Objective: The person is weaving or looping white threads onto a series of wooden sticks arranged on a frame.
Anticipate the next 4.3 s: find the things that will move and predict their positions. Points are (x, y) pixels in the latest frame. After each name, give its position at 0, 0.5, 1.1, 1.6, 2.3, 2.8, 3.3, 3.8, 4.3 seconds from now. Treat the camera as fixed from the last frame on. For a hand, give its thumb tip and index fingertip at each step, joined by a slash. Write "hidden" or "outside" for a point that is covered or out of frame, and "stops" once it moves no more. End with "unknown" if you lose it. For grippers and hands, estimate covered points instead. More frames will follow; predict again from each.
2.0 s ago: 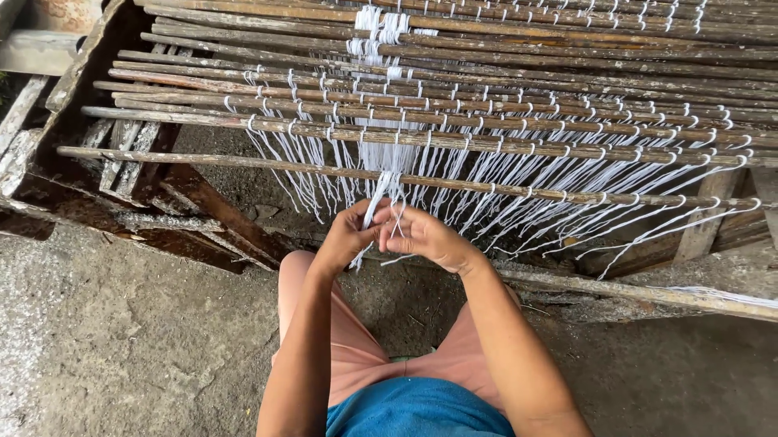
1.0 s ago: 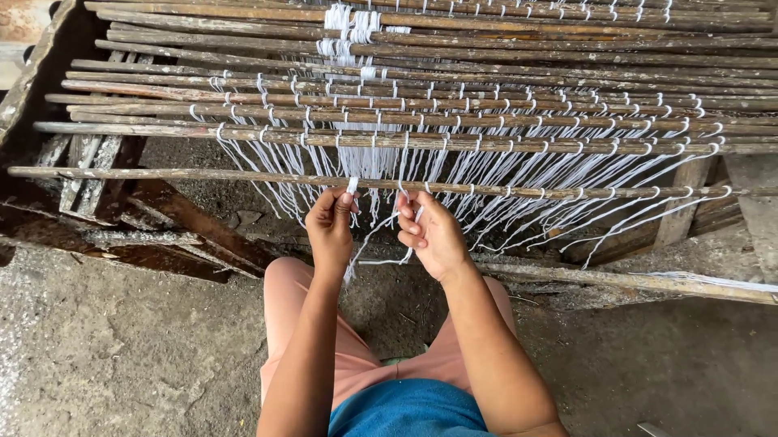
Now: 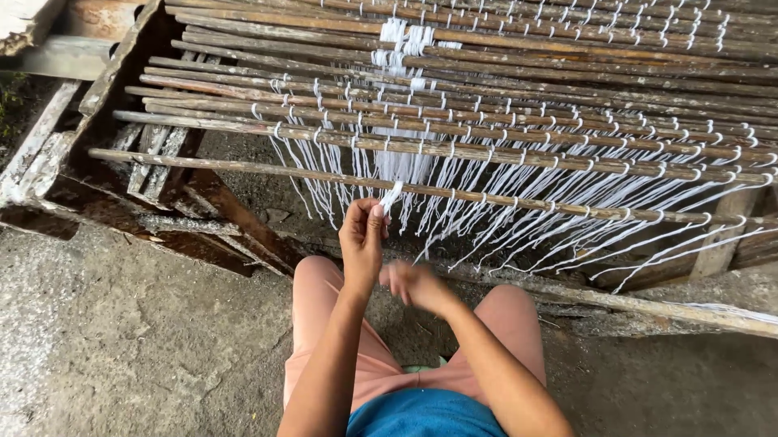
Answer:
small bunch of white threads: (387, 204) (365, 199) (367, 207) (357, 208) (356, 208) (360, 206) (357, 207) (312, 191) (305, 202)
left hand: (375, 207)/(384, 210) (337, 194)/(346, 195) (375, 218)/(378, 218) (357, 212)/(366, 215) (358, 217)/(369, 207) (360, 217)/(373, 208) (352, 211)/(370, 208) (305, 189)/(322, 188) (294, 214)/(309, 216)
right hand: (394, 270)/(384, 276) (400, 196)/(397, 200) (379, 210)/(380, 208) (385, 219)/(396, 197) (403, 198)/(381, 209) (394, 210)/(370, 236) (396, 266)/(396, 289) (389, 292)/(402, 292) (330, 211)/(317, 211)

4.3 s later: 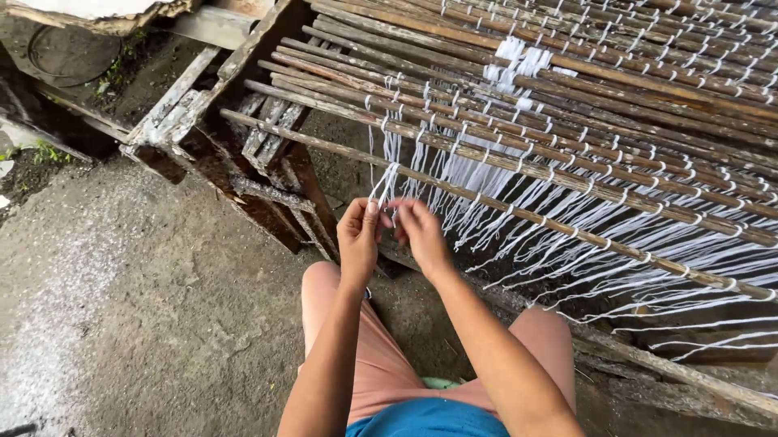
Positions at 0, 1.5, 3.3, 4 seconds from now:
light brown wooden stick: (481, 199) (481, 199) (577, 237) (548, 192)
left hand: (374, 203)/(385, 207) (365, 191)/(369, 193) (299, 132)/(299, 135) (367, 139)/(338, 96)
right hand: (402, 207)/(389, 205) (409, 177)/(385, 179) outside (694, 110)/(681, 97)

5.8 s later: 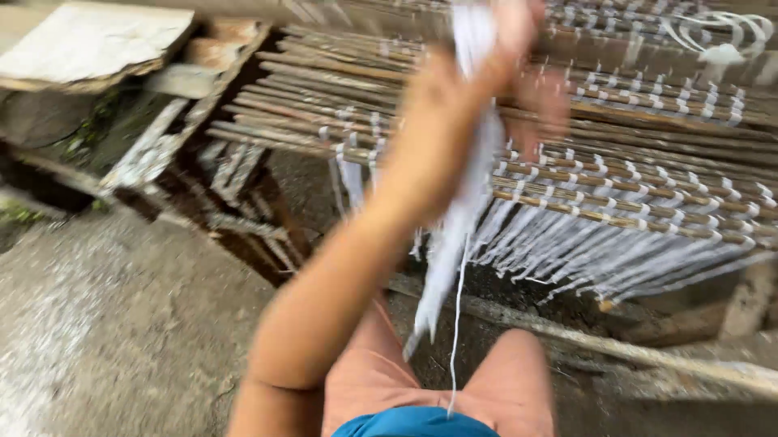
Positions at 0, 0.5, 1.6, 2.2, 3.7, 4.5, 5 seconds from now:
dark brown wooden stick: hidden (470, 218) (500, 227) (488, 224) stops
thick bunch of white threads: (468, 170) (408, 248) (458, 234) (462, 236) (419, 219) stops
left hand: (521, 38)/(564, 33) (425, 198)/(433, 206) (472, 238)/(468, 234) (467, 235)/(467, 236) (446, 221)/(447, 224) (438, 225)/(441, 228) (443, 228)/(446, 237)
right hand: (739, 151)/(731, 107) (630, 264)/(619, 235) (578, 265)/(574, 256) (476, 224)/(473, 221) (611, 252)/(592, 246) (762, 276)/(749, 285) (769, 279)/(716, 282)

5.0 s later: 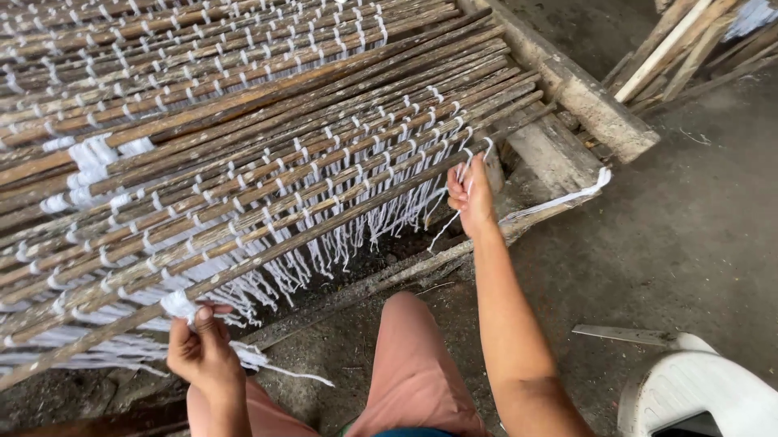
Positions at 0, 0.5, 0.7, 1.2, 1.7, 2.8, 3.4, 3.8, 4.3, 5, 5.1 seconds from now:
thick bunch of white threads: (186, 313) (200, 296) (206, 303) (195, 307) (201, 304) (173, 317) (201, 307) (204, 300) (200, 303) (194, 306) (193, 304)
left hand: (203, 311)/(216, 316) (196, 305)/(218, 293) (203, 308)/(213, 301) (189, 312)/(205, 305) (189, 316)/(195, 304) (178, 316)/(183, 309) (211, 318)/(208, 303) (212, 306)/(229, 305) (206, 314)/(215, 307) (194, 318)/(210, 308) (193, 320)/(210, 311)
right hand: (477, 154)/(453, 178) (326, 337)/(336, 340) (235, 305)/(231, 292) (243, 266)/(244, 269) (211, 304)/(210, 286) (431, 183)/(427, 197) (370, 267)/(363, 287) (365, 247)/(374, 274) (394, 310)/(414, 286) (250, 251)/(206, 264) (251, 241)/(217, 254)

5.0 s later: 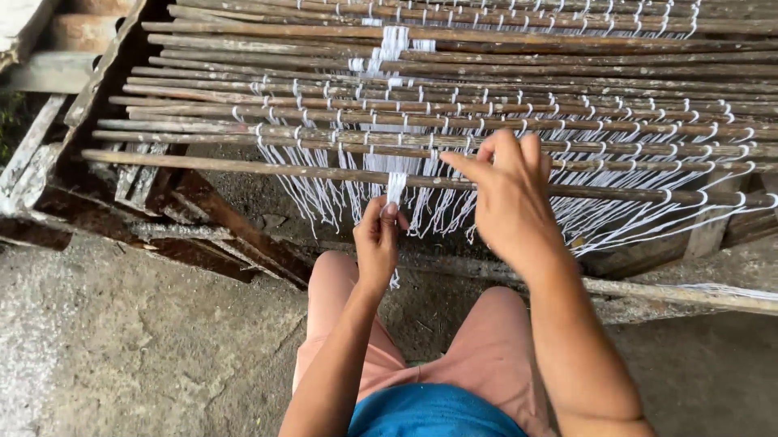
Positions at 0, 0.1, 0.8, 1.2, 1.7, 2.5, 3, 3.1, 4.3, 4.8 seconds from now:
left hand: (391, 206)/(404, 205) (390, 206)/(403, 207) (393, 207)/(406, 205) (395, 205)/(407, 202) (390, 205)/(402, 212) (382, 203)/(396, 206) (376, 198)/(390, 200) (363, 194)/(378, 194) (423, 201)/(418, 193) (402, 191)/(406, 196)
right hand: (483, 175)/(444, 167) (482, 168)/(447, 164) (467, 168)/(424, 166) (460, 166)/(420, 166) (449, 194)/(418, 189) (427, 192)/(430, 192) (445, 194)/(445, 190) (454, 195)/(455, 191) (415, 204)/(417, 211) (486, 198)/(484, 197)

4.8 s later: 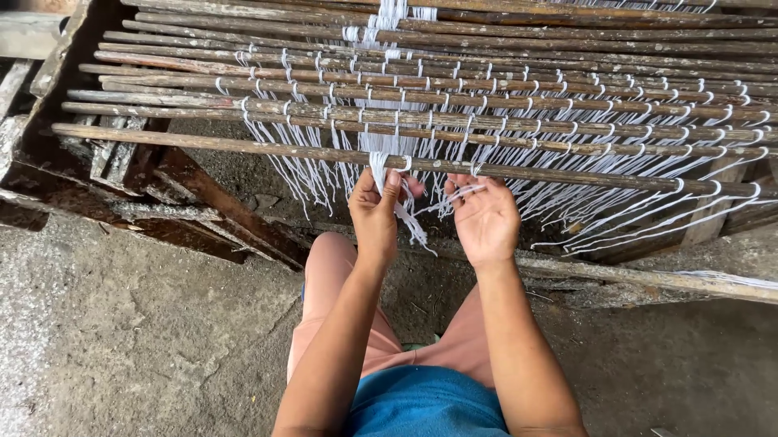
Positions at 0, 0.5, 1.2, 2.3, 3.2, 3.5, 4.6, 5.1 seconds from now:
thick bunch of white threads: (382, 180) (381, 183) (378, 186) (373, 182) (374, 184) (375, 184) (359, 189) (374, 188)
left hand: (397, 171)/(402, 176) (396, 192)/(398, 196) (395, 194)/(398, 200) (376, 191)/(376, 200) (385, 192)/(386, 201) (386, 194)/(388, 203) (375, 206)/(372, 213) (387, 205)/(385, 211)
right hand: (485, 180)/(483, 179) (401, 190)/(397, 177) (412, 183)/(415, 177) (425, 188)/(428, 186) (410, 257)/(404, 271) (414, 267)/(410, 256) (583, 198)/(574, 203) (466, 244)/(458, 252)

